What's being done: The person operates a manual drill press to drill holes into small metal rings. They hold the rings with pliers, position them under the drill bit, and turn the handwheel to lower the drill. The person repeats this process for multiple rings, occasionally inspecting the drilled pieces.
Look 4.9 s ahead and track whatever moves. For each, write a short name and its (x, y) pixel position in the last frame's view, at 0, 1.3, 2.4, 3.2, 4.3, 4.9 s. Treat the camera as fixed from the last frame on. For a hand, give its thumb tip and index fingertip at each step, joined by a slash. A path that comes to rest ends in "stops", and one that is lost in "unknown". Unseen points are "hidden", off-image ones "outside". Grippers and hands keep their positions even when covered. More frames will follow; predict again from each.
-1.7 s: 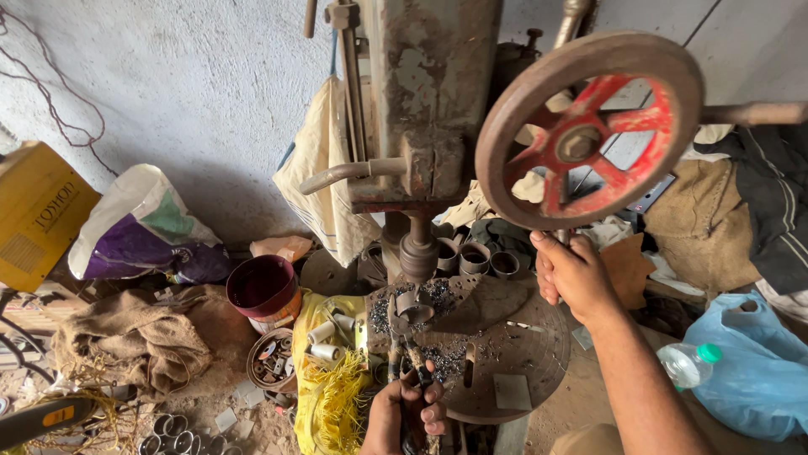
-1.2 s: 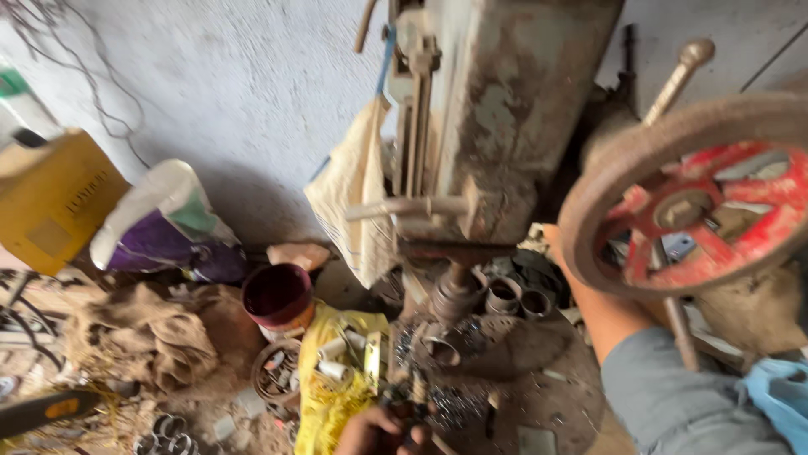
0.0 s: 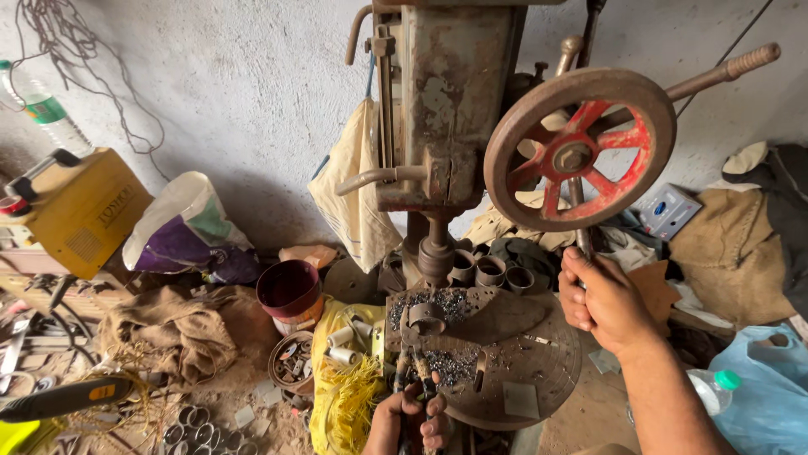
black-handled pliers: (413, 372) (438, 361) (462, 361) (452, 367) stops
small metal ring: (425, 318) (443, 313) (442, 303) (423, 311) stops
spoked steel drill press feed lever: (577, 196) (582, 197) (595, 190) (578, 203) stops
left hand: (413, 405)/(433, 379) (443, 409)/(409, 353) (478, 366)/(476, 360) (454, 367)/(476, 361) stops
right hand: (573, 251)/(571, 277) (583, 252)/(574, 275) (592, 248)/(583, 269) (573, 255)/(563, 276) (570, 254)/(559, 275) (565, 247)/(566, 272)

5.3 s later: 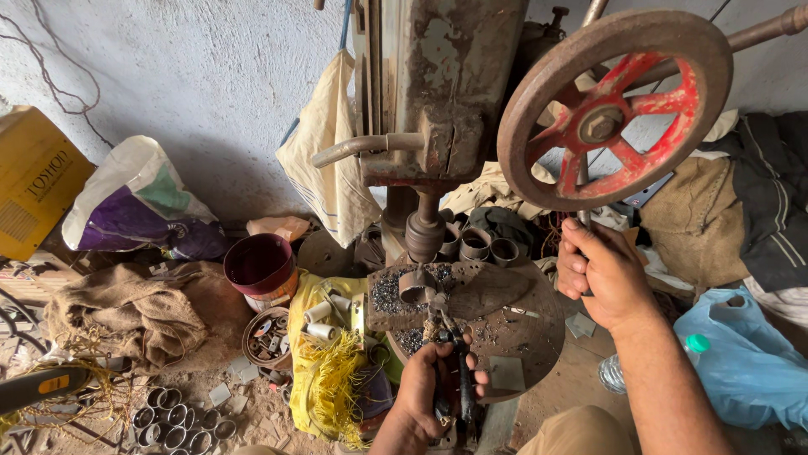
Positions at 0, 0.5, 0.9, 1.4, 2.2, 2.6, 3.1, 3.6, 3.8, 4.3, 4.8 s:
spoked steel drill press feed lever: (583, 172) (584, 172) (584, 173) (582, 182) (645, 182) (633, 169) (653, 204) (639, 203) (640, 198) stops
right hand: (572, 223)/(572, 249) (573, 224)/(571, 247) (569, 223)/(571, 248) (540, 222)/(551, 239) (531, 184)/(546, 170) (523, 168)/(531, 166) (535, 183)/(536, 179) (524, 161)/(527, 148) (525, 159)/(526, 150) (527, 161)/(524, 159) (527, 163)/(521, 166)

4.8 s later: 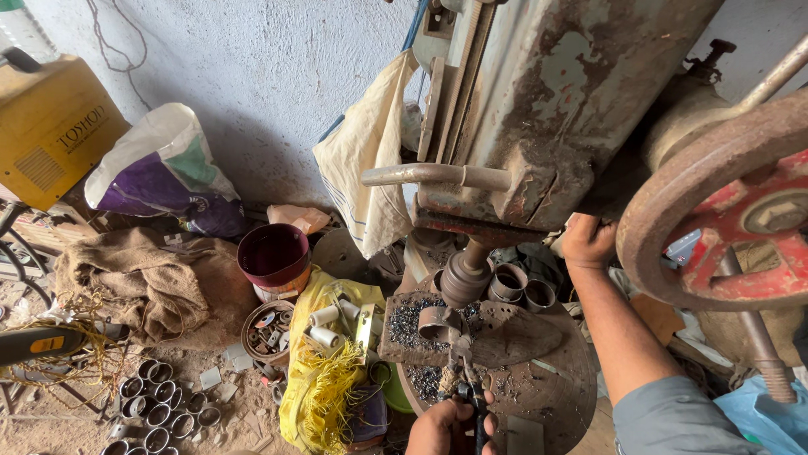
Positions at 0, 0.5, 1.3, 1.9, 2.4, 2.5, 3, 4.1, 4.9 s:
black-handled pliers: (462, 383) (462, 382) (459, 385) (464, 386) (465, 390) (462, 389) (459, 386) (463, 404) outside
small metal ring: (438, 322) (438, 323) (439, 321) (444, 320) (445, 322) (443, 320) (444, 319) (452, 332) (506, 429)
spoked steel drill press feed lever: (730, 265) (728, 263) (725, 258) (709, 221) (675, 227) (676, 225) (701, 240) (713, 246) (713, 238)
left hand: (464, 409)/(489, 398) (461, 413)/(489, 397) (457, 417)/(482, 402) (464, 411)/(486, 399) (463, 410)/(487, 399) (461, 409)/(486, 398) (458, 409)/(483, 401) (459, 421)/(488, 417) outside
right hand: (591, 201)/(582, 203) (590, 202)/(578, 210) (590, 205)/(573, 220) (595, 234)/(595, 236) (612, 273)/(604, 291) (610, 272)/(601, 290) (590, 202)/(599, 204) (685, 344)/(647, 326) outside/(548, 441)

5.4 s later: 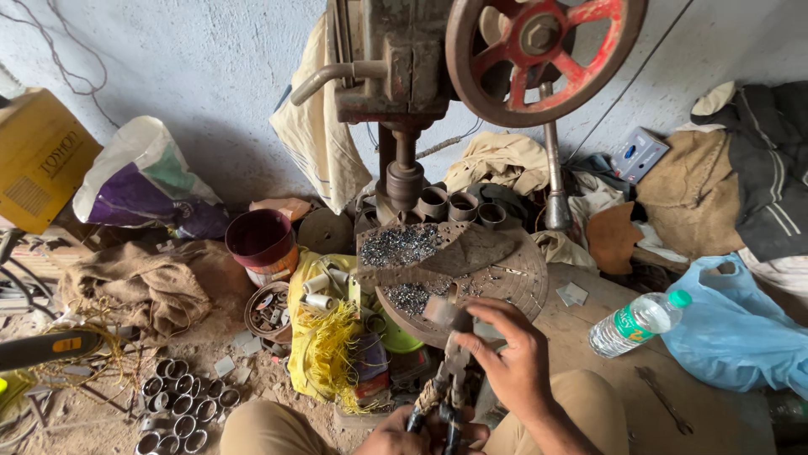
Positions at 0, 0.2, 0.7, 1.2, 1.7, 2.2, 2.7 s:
black-handled pliers: (443, 391) (438, 398) (382, 404) (395, 405) stops
small metal ring: (446, 313) (473, 298) (455, 307) (434, 316) (409, 325) (393, 319) (365, 326)
left hand: (426, 450)/(462, 413) (417, 446)/(440, 423) (390, 435)/(400, 421) (397, 437)/(407, 426) (398, 433)/(407, 425) stops
right hand: (462, 336)/(473, 307) (486, 315)/(490, 296) (486, 306)/(476, 304) (466, 299)/(454, 310) (435, 321)/(428, 306) (417, 316)/(410, 301) (391, 317)/(383, 312)

